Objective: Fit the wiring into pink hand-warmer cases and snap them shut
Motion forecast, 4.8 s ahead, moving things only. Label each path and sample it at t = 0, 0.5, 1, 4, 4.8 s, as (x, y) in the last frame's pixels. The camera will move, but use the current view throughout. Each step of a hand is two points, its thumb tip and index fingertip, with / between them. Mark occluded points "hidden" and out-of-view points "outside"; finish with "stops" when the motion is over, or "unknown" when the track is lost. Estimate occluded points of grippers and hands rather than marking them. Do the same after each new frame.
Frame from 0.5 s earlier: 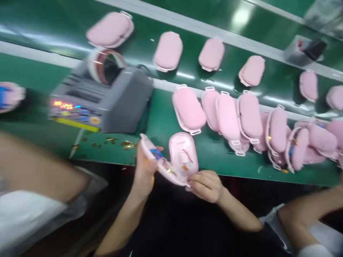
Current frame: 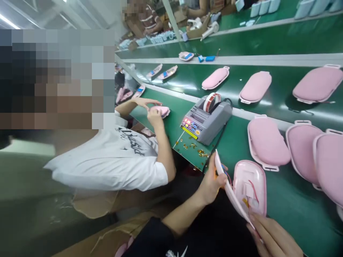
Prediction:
left hand: (226, 176)/(217, 153) (222, 178)/(215, 153) (217, 176)/(217, 160) (227, 194)/(229, 159) (233, 188)/(235, 171)

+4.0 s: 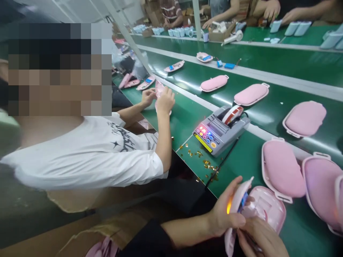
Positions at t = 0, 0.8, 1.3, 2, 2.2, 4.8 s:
left hand: (242, 222)/(238, 176) (248, 215)/(246, 193) (258, 228)/(247, 187) (257, 228)/(244, 187) (255, 223)/(242, 185) (248, 218)/(242, 192)

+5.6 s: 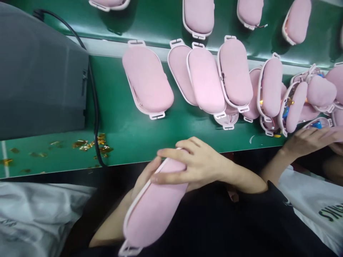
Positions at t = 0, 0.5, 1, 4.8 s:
pink hand-warmer case: (154, 202) (158, 164) (159, 159) (180, 160)
left hand: (156, 155)/(178, 151) (169, 189)/(157, 140) (166, 182)/(155, 144) (161, 162)/(163, 161)
right hand: (173, 182)/(152, 176) (186, 177)/(171, 146) (185, 174)/(173, 148) (183, 177)/(181, 151)

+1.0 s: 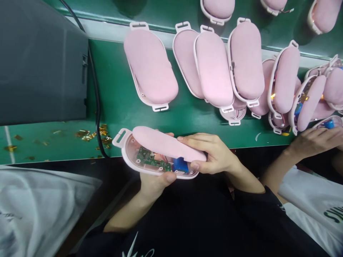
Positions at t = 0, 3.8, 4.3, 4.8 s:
pink hand-warmer case: (162, 152) (184, 155) (202, 132) (244, 106)
left hand: (169, 176)/(158, 137) (164, 156)/(166, 154) unknown
right hand: (189, 169)/(176, 142) (186, 172)/(185, 145) (223, 157)/(222, 137) (264, 142)/(256, 127)

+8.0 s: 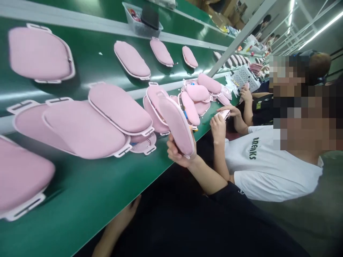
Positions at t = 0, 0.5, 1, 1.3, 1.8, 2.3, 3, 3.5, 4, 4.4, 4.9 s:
pink hand-warmer case: (177, 125) (97, 37) (105, 54) (101, 56) (101, 56) (101, 56) (101, 56) (101, 56) (101, 56) (101, 56) hidden
pink hand-warmer case: (42, 54) (42, 54) (47, 47) (79, 230) (65, 255) (67, 246) (59, 254) (73, 243) (75, 244) (64, 252) (63, 251)
right hand: (182, 124)/(171, 138) (92, 44)/(95, 36) (110, 68)/(106, 62) (112, 216)/(19, 225) (77, 240)/(73, 223) (86, 208)/(70, 221) (48, 237)/(32, 253) (106, 195)/(76, 210) (101, 196)/(76, 214) (56, 234)/(28, 253) (72, 219)/(49, 232)

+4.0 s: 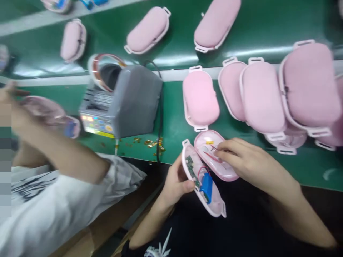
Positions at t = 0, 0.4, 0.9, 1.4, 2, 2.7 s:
left hand: (192, 187)/(194, 158) (194, 183)/(192, 156) (193, 182)/(193, 160) (190, 185)/(192, 157) (198, 184)/(196, 155) (207, 196)/(193, 151)
right hand: (227, 157)/(212, 155) (205, 159)/(194, 156) (214, 159)/(204, 155) (204, 162)/(193, 163) (202, 162)/(195, 165) (197, 172)/(204, 178)

